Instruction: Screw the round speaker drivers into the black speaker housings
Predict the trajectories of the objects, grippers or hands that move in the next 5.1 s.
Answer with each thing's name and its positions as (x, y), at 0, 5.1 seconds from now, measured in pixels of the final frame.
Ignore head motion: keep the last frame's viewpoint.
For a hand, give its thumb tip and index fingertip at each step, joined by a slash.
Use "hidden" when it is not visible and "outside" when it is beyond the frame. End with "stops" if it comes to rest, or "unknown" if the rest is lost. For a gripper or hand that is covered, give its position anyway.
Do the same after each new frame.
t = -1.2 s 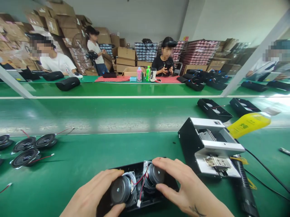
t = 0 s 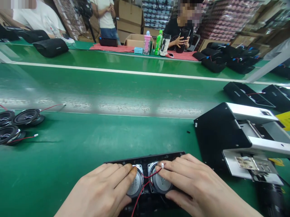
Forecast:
black speaker housing: (145, 184) (162, 197)
round speaker driver: (160, 178) (180, 197)
round speaker driver: (134, 181) (159, 191)
left hand: (136, 192)/(137, 175) (161, 207)/(187, 197)

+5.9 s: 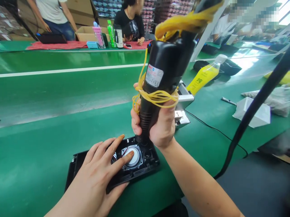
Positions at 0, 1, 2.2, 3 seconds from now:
black speaker housing: (113, 167) (113, 165) (124, 162) (132, 164)
round speaker driver: (132, 157) (135, 156) (141, 158) (133, 162)
round speaker driver: (112, 160) (113, 158) (122, 163) (121, 164)
black electric screwdriver with yellow bands: (156, 90) (141, 101) (277, 53) hidden
left hand: (121, 172)/(133, 153) (121, 170)/(132, 154) (127, 165)/(140, 158) (127, 184)/(138, 163)
right hand: (172, 94)/(138, 96) (147, 120)/(131, 121) outside/(218, 67) unknown

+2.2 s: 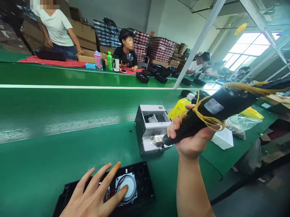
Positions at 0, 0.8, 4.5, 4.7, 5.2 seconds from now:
black speaker housing: (106, 193) (115, 195) (119, 196) (116, 196) (113, 200)
round speaker driver: (126, 187) (117, 193) (120, 190) stops
black electric screwdriver with yellow bands: (206, 115) hidden (173, 147) (127, 136) (114, 136)
left hand: (109, 197)/(125, 186) outside/(123, 193) (91, 206)/(104, 181) (97, 203)/(106, 183) (99, 204)/(107, 183)

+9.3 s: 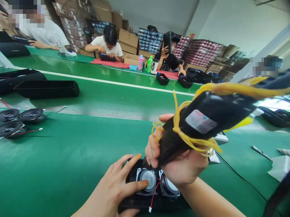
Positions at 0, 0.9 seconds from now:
black electric screwdriver with yellow bands: (188, 131) (158, 133)
left hand: (126, 201)/(149, 184) (131, 204)/(151, 185)
right hand: (209, 133)/(159, 120) (167, 138)/(142, 125)

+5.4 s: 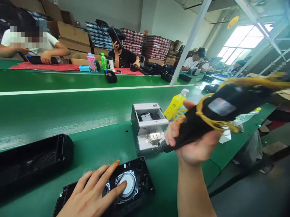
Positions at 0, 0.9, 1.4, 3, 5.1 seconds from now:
black speaker housing: (106, 190) (112, 194) (112, 195) (111, 198) (114, 193)
black electric screwdriver with yellow bands: (208, 118) (163, 157) (152, 156) hidden hidden
left hand: (108, 205)/(125, 185) (116, 214)/(128, 185) outside/(126, 186) (108, 214)/(127, 185) outside/(120, 190)
right hand: (228, 127)/(185, 105) (197, 154)/(149, 142) (170, 163)/(141, 143) unknown

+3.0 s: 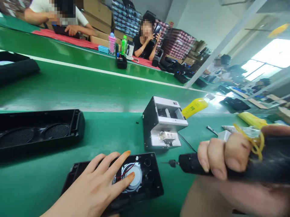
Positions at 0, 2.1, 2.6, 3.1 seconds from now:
black speaker housing: (116, 184) (121, 181) stops
black electric screwdriver with yellow bands: hidden hidden (161, 186) outside
left hand: (111, 198)/(134, 176) (111, 211)/(128, 179) (110, 212)/(129, 178) (112, 216)/(129, 177)

